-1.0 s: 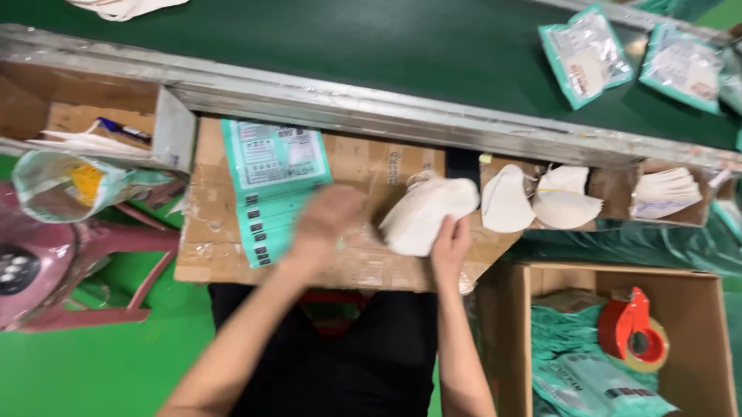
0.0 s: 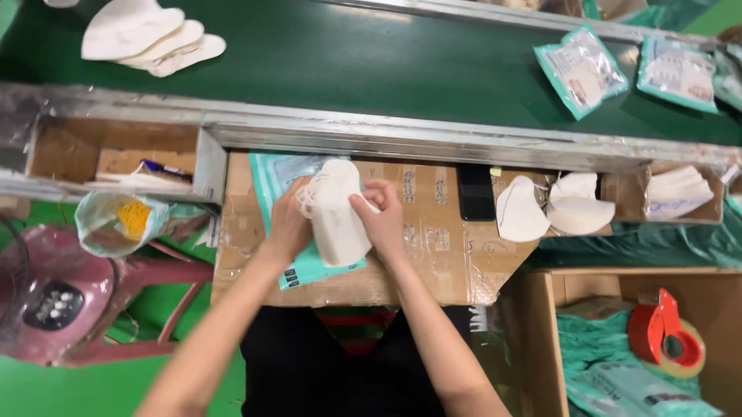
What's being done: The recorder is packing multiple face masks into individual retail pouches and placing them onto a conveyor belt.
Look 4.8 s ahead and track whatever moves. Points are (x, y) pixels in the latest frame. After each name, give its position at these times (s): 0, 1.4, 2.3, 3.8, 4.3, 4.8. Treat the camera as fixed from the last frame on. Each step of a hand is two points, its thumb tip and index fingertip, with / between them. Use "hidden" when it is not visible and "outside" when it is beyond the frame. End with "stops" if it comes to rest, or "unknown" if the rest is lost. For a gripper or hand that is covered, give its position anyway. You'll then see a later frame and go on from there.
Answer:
stack of white face masks: (339, 214) (370, 226) (402, 292) hidden hidden hidden
teal retail pouch: (284, 195) (376, 224) (403, 282) (527, 141) stops
stack of white face masks: (151, 37) (151, 37) (151, 37) (435, 256) (438, 273) (445, 243)
left hand: (324, 203)/(327, 189) (409, 320)/(408, 309) (370, 263)/(373, 258) (425, 287)/(397, 214) (425, 290)/(412, 231) (337, 236)/(338, 226)
right hand: (353, 197)/(358, 185) (406, 263)/(404, 256) (434, 255)/(435, 254) (434, 277)/(455, 231) (415, 289)/(460, 238) (458, 250)/(460, 234)

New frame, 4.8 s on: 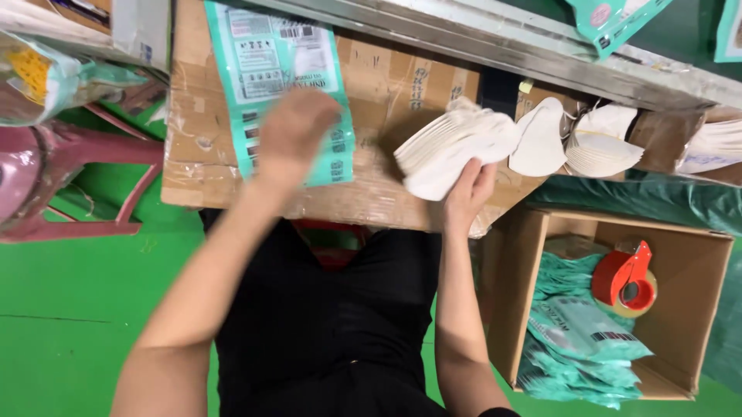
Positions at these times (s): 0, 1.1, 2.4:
stack of white face masks: (454, 151) (379, 184) (406, 196)
teal retail pouch: (276, 56) (364, 65) (411, 187)
left hand: (333, 124)/(336, 111) (344, 162)/(327, 143) (374, 182)/(374, 168)
right hand: (470, 161)/(475, 143) (399, 148)/(410, 134) (463, 194)/(493, 177)

